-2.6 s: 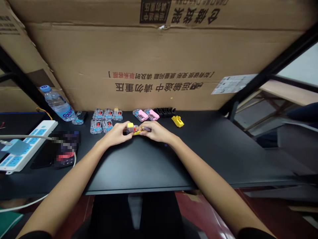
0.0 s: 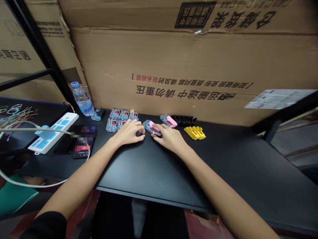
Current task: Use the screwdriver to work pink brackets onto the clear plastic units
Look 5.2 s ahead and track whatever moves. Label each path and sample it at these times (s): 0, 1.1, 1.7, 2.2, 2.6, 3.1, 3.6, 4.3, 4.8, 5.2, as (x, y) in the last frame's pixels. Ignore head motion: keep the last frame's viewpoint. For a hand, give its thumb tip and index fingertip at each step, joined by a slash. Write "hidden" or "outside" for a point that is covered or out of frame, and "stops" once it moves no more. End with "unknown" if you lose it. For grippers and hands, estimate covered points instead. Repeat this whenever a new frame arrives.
purple-handled screwdriver: (157, 133) (171, 131) (175, 131) (176, 131) (176, 133) (174, 129) (176, 132) (169, 130) (169, 128) (176, 131)
clear plastic unit with yellow cap: (139, 133) hidden (136, 125) stops
clear plastic unit with pink cap: (149, 125) (143, 121) (149, 136) stops
pink plastic bracket: (155, 128) (158, 127) (159, 142) (159, 143) stops
left hand: (144, 135)/(143, 134) (153, 127)/(146, 122) (155, 148)/(147, 137) (155, 148)/(155, 134) (158, 151)/(150, 141) (159, 152)/(151, 142) (159, 151)/(151, 140) (159, 151)/(151, 140) (158, 151)/(151, 140) (158, 149)/(155, 136)
right hand: (154, 135)/(153, 126) (161, 127)/(158, 127) (158, 127)/(159, 137) (162, 133)/(159, 137) (161, 135)/(159, 138) (159, 133)/(159, 138) (161, 133)/(160, 138) (158, 133)/(158, 139) (157, 133)/(158, 137) (161, 133)/(161, 136)

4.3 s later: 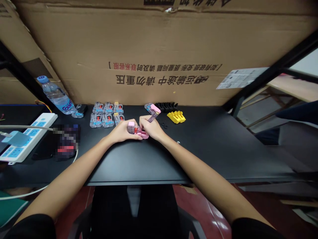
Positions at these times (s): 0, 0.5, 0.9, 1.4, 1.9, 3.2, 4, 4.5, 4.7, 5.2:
purple-handled screwdriver: (152, 118) (151, 116) (157, 118) (158, 118) (155, 116) (154, 115) (153, 118) (159, 117) (159, 116) (157, 118)

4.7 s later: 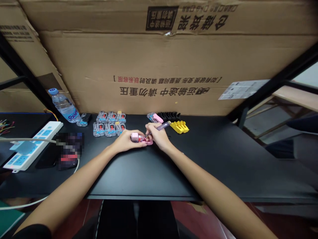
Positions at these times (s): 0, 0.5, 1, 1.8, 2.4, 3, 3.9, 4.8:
purple-handled screwdriver: (162, 127) (160, 129) (159, 127) (160, 128) (159, 130) (158, 127) (152, 131) (151, 136)
pink plastic bracket: (148, 141) (147, 140) (146, 141) (146, 141) (145, 142) (147, 143) (144, 142) (143, 137)
right hand: (145, 126)/(147, 134) (145, 129)/(147, 139) (143, 126)/(147, 137) (144, 125)/(148, 138) (142, 127)/(147, 139) (143, 127)/(147, 137) (140, 129)/(146, 139) (145, 139)/(145, 138)

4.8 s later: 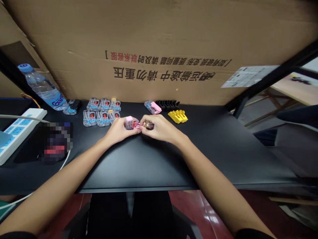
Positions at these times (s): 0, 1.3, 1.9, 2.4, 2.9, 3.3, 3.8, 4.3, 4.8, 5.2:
purple-handled screwdriver: (149, 125) (152, 123) (145, 125) (146, 124) (161, 114) (177, 109) (154, 111) (148, 110) (154, 107) (151, 117)
clear plastic unit with pink cap: (131, 123) (120, 110) (126, 115) (130, 119) (119, 111) (133, 122) (133, 122) (131, 116) (123, 106) (126, 106)
pink plastic bracket: (140, 126) (132, 113) (133, 128) (137, 131) (151, 120) (168, 116) hidden hidden hidden (170, 115)
clear plastic unit with pink cap: (149, 105) (149, 105) (149, 105) (149, 105) (149, 105) (149, 105) (149, 105) (142, 105) (144, 103) (137, 119)
pink plastic bracket: (156, 108) (156, 108) (156, 108) (156, 108) (156, 108) (156, 108) (156, 108) (148, 106) (151, 103) (149, 121)
left hand: (141, 130)/(139, 125) (131, 113)/(124, 105) (133, 115)/(128, 116) (137, 123)/(131, 119) (126, 112)/(120, 103) (138, 124)/(140, 118) (136, 130)/(137, 121) (140, 133)/(137, 129) (133, 125)/(132, 111) (139, 124)/(141, 117)
right hand: (142, 128)/(142, 128) (149, 124)/(145, 124) (135, 129)/(134, 128) (137, 126)/(138, 129) (156, 117)/(160, 120) (170, 112)/(177, 114) (152, 112)/(150, 111) (146, 111)/(146, 106) (148, 110)/(150, 103) (139, 118)/(141, 121)

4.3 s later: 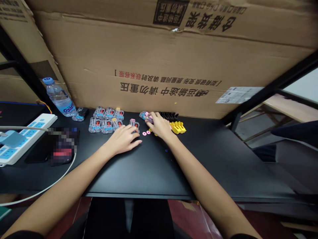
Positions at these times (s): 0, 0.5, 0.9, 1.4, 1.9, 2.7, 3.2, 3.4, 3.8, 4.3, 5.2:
purple-handled screwdriver: (150, 120) (155, 118) (152, 127) (150, 132) (161, 126) (157, 125) (153, 125) (160, 124) (157, 125) (157, 125) (154, 125)
clear plastic unit with pink cap: (134, 125) (128, 115) stops
clear plastic unit with pink cap: (144, 116) (147, 114) (141, 128) (139, 126) (137, 136) (137, 135) (138, 135) (138, 135) (137, 135) stops
pink plastic bracket: (150, 118) (153, 116) (154, 130) (152, 136) (154, 143) (152, 143) (155, 144) (156, 144) (152, 143) (149, 142) (149, 141)
left hand: (141, 141)/(139, 137) (136, 133)/(135, 120) (141, 132)/(143, 127) (139, 128)/(136, 126) (144, 147)/(137, 139) (143, 146)/(137, 136) (143, 146)/(138, 136) (144, 146)/(138, 136) (144, 145)/(138, 135) (143, 145)/(138, 135) (143, 144)/(137, 132)
right hand: (147, 121)/(148, 116) (149, 121)/(151, 115) (142, 128)/(143, 130) (141, 137)/(143, 136) (155, 115)/(147, 128) (143, 120)/(146, 132) (142, 122)/(145, 133) (145, 120)/(147, 132) (144, 123)/(146, 134) (144, 123)/(146, 134) (143, 122)/(143, 133)

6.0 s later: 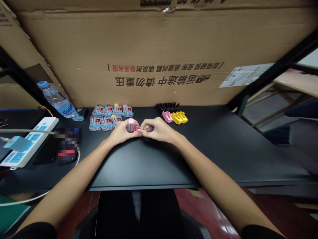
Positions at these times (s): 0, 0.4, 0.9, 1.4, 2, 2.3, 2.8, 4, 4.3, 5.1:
purple-handled screwdriver: (148, 127) (157, 121) (155, 121) (158, 122) (152, 123) (152, 123) (152, 124) (148, 131) (148, 127) (155, 126)
clear plastic unit with pink cap: (132, 125) (133, 126) (134, 128) (135, 133) (135, 133) (135, 133) (135, 129) (132, 128) (132, 129) (131, 126)
pink plastic bracket: (140, 131) (143, 131) (144, 131) (146, 137) (145, 136) (145, 136) (146, 134) (139, 134) (141, 134) (147, 135)
left hand: (141, 134)/(137, 127) (143, 136)/(141, 127) (143, 136)/(141, 129) (144, 142)/(144, 135) (143, 140)/(144, 134) (143, 140)/(144, 134) (144, 138)/(140, 122) (136, 135)/(134, 131) (135, 135)/(134, 131) (135, 131)/(133, 126)
right hand: (140, 131)/(143, 131) (149, 124)/(154, 125) (148, 124)/(153, 126) (151, 128)/(155, 128) (146, 127)/(147, 127) (145, 128)/(147, 128) (150, 127)/(144, 128) (139, 136)/(143, 137) (141, 132)/(141, 130) (148, 128)/(156, 131)

